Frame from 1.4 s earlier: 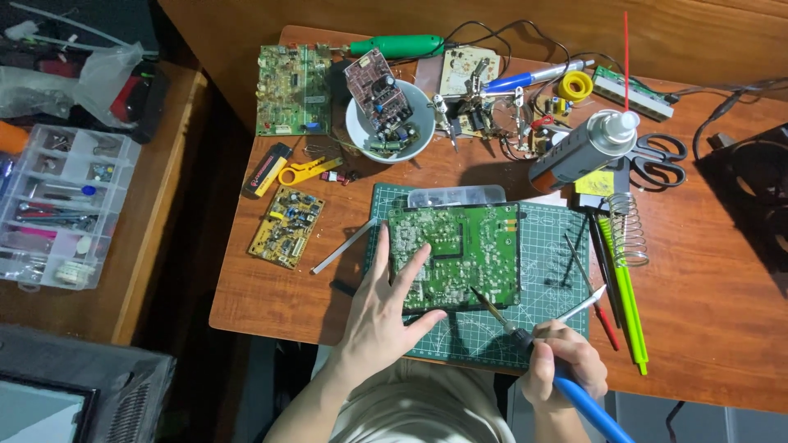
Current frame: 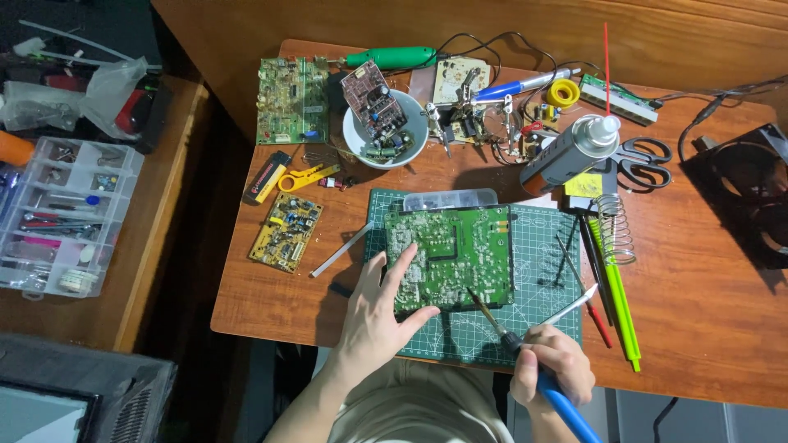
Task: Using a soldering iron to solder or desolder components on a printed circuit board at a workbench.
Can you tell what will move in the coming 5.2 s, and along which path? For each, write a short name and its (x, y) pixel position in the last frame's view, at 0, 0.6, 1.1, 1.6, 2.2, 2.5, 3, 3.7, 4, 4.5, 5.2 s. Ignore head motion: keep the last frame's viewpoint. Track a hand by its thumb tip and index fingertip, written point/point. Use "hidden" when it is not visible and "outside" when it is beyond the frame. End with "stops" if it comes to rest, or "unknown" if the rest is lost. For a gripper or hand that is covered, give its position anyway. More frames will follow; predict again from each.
blue-handled soldering iron: (537, 372) (527, 371) (529, 371) (532, 373) (530, 372) (536, 374) (534, 374) (533, 376) (542, 376) (614, 395) (610, 395)
right hand: (529, 350)/(526, 356) (520, 354)/(518, 360) (523, 353)/(520, 359) (525, 352)/(520, 361) (521, 350)/(518, 357) (525, 350)/(521, 357) (527, 354)/(521, 363) (527, 356)/(523, 365) (540, 360)/(534, 364) (606, 363)/(600, 374) (600, 364)/(592, 375)

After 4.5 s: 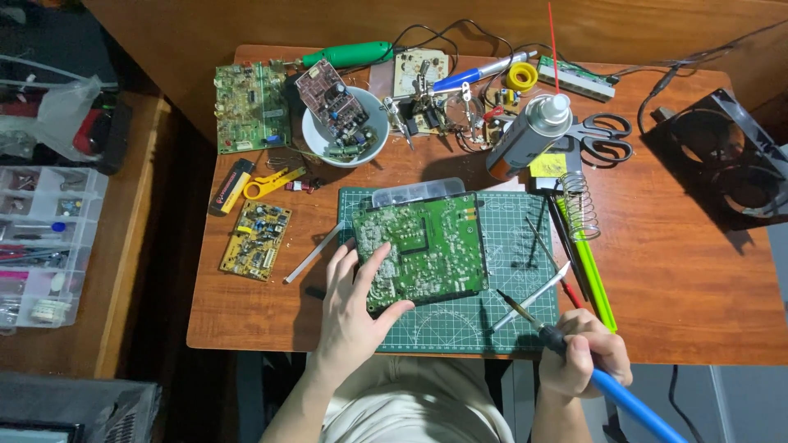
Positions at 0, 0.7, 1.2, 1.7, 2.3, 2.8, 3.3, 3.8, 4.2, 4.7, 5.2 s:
blue-handled soldering iron: (587, 369) (584, 370) (582, 370) (578, 371) (526, 358) (517, 355) (514, 353) stops
right hand: (577, 338)/(573, 350) (572, 340)/(566, 352) (571, 340)/(565, 351) (568, 341)/(561, 354) (510, 331)/(509, 339) (504, 328)/(501, 338) stops

